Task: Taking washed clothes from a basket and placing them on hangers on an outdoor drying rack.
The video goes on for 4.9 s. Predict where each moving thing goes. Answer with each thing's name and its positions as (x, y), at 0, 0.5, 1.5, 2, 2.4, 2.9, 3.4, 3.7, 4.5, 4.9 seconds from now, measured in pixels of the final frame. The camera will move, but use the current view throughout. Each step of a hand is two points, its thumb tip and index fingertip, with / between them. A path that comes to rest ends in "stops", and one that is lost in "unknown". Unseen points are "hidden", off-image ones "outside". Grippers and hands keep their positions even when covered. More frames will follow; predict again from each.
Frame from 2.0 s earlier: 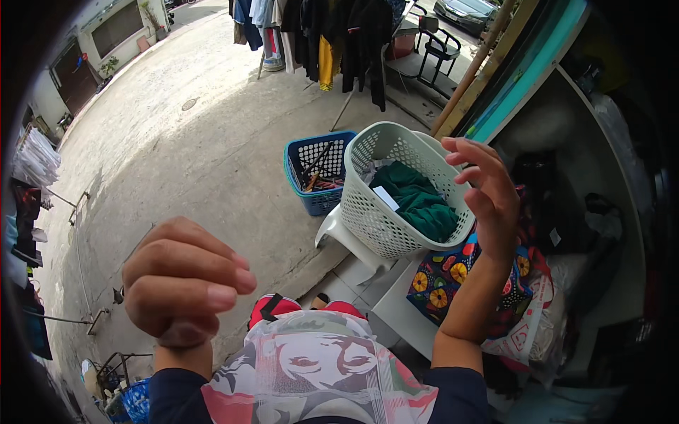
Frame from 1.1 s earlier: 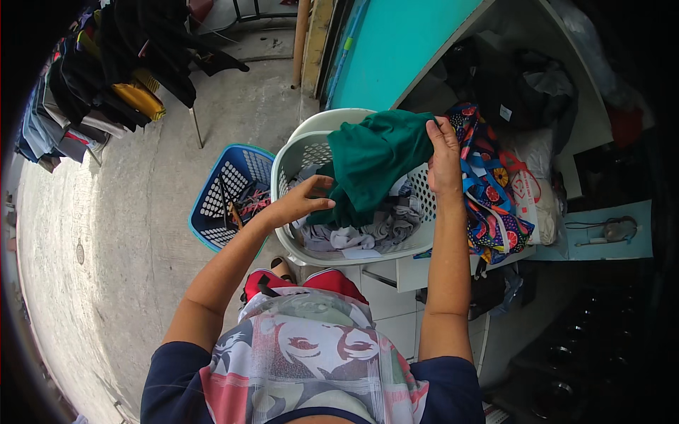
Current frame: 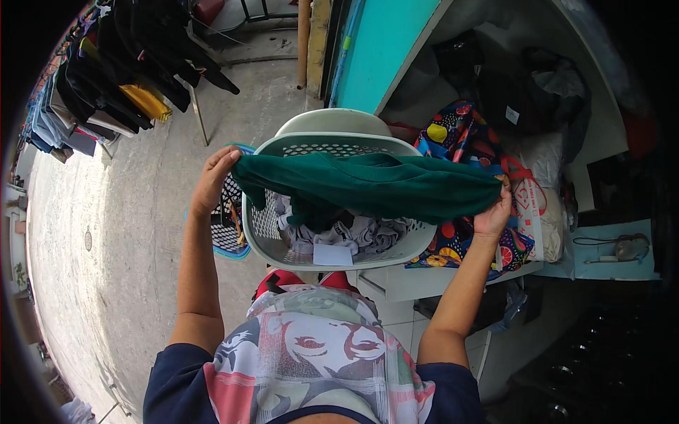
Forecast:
dark green shirt: (361, 184) (356, 208) (374, 203) (232, 158) (73, 296) (53, 330) (65, 289) (70, 263) (37, 240) (59, 221)
left hand: (239, 150)/(247, 158) (349, 222)/(350, 217) (302, 177)/(306, 175) (90, 123)/(85, 102) unknown
right hand: (502, 186)/(498, 179) (456, 183)/(450, 182) (467, 195)/(465, 185) outside unknown

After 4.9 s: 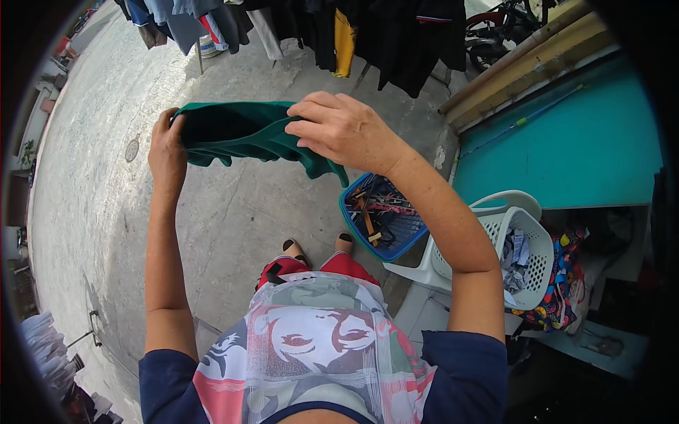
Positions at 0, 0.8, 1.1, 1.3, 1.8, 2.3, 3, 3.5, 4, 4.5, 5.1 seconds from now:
dark green shirt: (249, 136) (207, 210) (230, 223) (239, 224) (237, 202) (233, 183) (261, 179) (262, 163) (285, 148) (301, 134) (318, 147)
black hanger with metal hook: hidden (381, 234) (381, 234) (381, 234) (379, 233) (390, 228) (418, 217) (429, 226) (480, 224) (347, 184) (338, 141)
left hand: (174, 133)/(184, 113) (139, 225)/(136, 209) (157, 232)/(156, 217) (157, 227)/(155, 213) (163, 220)/(167, 202) (165, 202)/(166, 185) (192, 178)/(196, 162) (199, 165)/(206, 144) (223, 139)/(234, 118) (266, 139)/(278, 117) (284, 131)/(298, 93)
right hand: (309, 140)/(310, 129) (369, 226)/(374, 225) (357, 213)/(363, 212) (370, 220)/(374, 219) (383, 230)/(385, 232) (396, 238)/(397, 241) (431, 238)/(432, 240) (447, 260)/(448, 259) (481, 274)/(487, 266) (413, 236)/(419, 225) (412, 173)/(417, 162)

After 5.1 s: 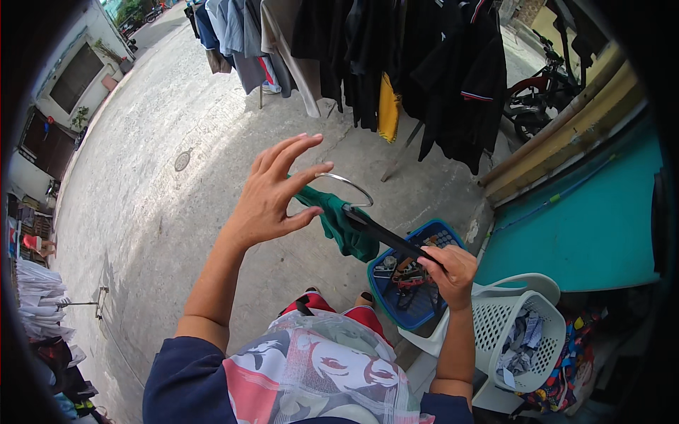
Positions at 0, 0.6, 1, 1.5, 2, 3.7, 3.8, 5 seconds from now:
dark green shirt: (342, 223) (353, 229) (348, 219) (312, 222) (307, 228) (337, 111) (337, 107) (305, 4)
black hanger with metal hook: (361, 219) (408, 203) (405, 192) (347, 176) (280, 186) (297, 48) (297, 44) outside
left hand: (313, 205)/(328, 175) (339, 215)/(344, 200) (333, 212)/(334, 193) (277, 204)/(275, 186) (230, 213)/(226, 199) (283, 30)/(272, 21) (287, 24)/(274, 15) outside
right hand: (421, 258)/(428, 249) (388, 236)/(392, 234) (375, 229)/(378, 225) (355, 232)/(364, 221) (407, 212)/(410, 207) (315, 64)/(309, 60) (313, 60)/(309, 56) outside

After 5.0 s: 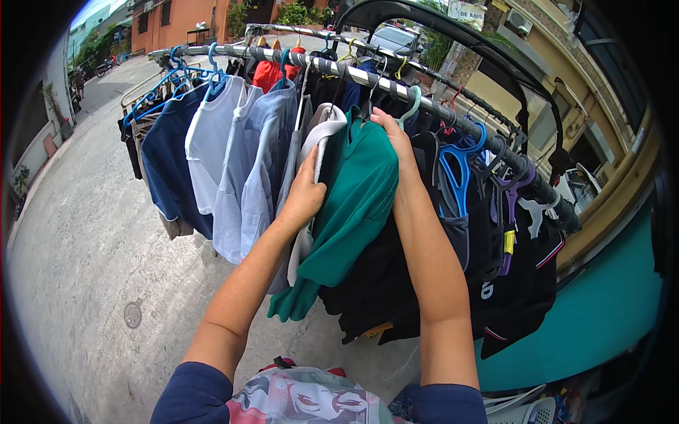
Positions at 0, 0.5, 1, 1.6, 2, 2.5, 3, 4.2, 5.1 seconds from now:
dark green shirt: (348, 207) outside stops
black hanger with metal hook: (366, 117) (360, 136) hidden hidden hidden hidden hidden hidden hidden
dark gray T-shirt: hidden hidden hidden outside outside outside outside hidden (580, 418)
left hand: (317, 188)/(316, 147) (330, 217)/(337, 182) (398, 404)/(416, 405) outside outside outside outside (564, 404)/(562, 403) unknown
right hand: (374, 115)/(369, 107) (393, 164)/(388, 152) outside outside outside outside outside unknown

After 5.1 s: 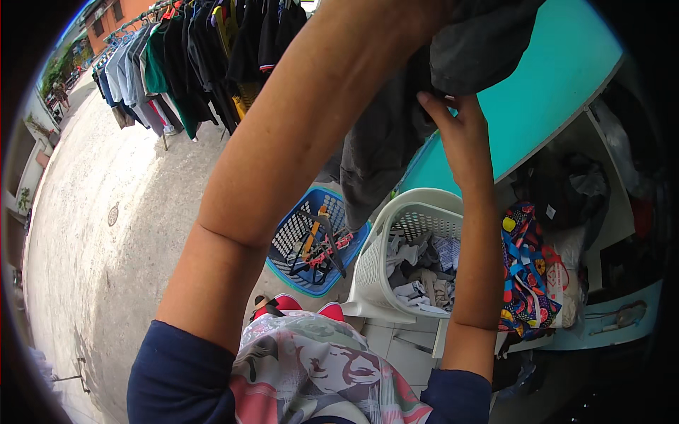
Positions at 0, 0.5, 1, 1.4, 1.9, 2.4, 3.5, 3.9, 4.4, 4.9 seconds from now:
dark gray T-shirt: (398, 117) (176, 160) (152, 234) (140, 245) (183, 242) (189, 240) (196, 239) (210, 243) (197, 221) (188, 228)
right hand: (423, 98)/(436, 83) (147, 102)/(139, 103) (120, 242)/(121, 241) (161, 271)/(159, 271) (217, 241)/(222, 222) (175, 239)/(172, 232) (207, 212)/(202, 221) (245, 229)/(242, 235) (227, 246)/(224, 242) (185, 202)/(189, 217)

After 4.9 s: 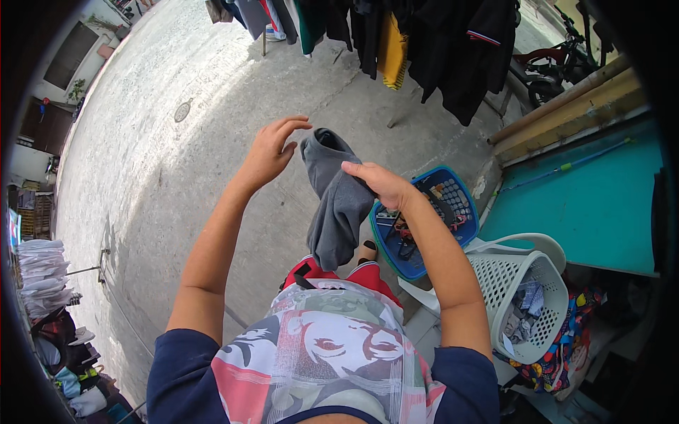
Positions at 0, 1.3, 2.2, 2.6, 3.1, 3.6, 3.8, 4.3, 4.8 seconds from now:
dark gray T-shirt: (337, 201) (366, 230) (327, 185) (251, 155) (335, 209) (345, 184) (343, 181) (334, 200) (311, 219)
left hand: (296, 143)/(304, 132) (343, 236)/(342, 229) (244, 172)/(274, 167) (81, 106)/(92, 98) (247, 166)/(257, 156) (324, 213)/(323, 211) (327, 213)/(328, 214) (279, 185)/(280, 179) (288, 164)/(291, 154)
right hand: (342, 164)/(334, 181) (336, 235)/(336, 233) (367, 168)/(365, 143) (379, 165)/(385, 182) (348, 156)/(342, 157) (372, 180)/(355, 166) (374, 176)/(351, 164) (377, 191)/(373, 184) (318, 220)/(326, 225)

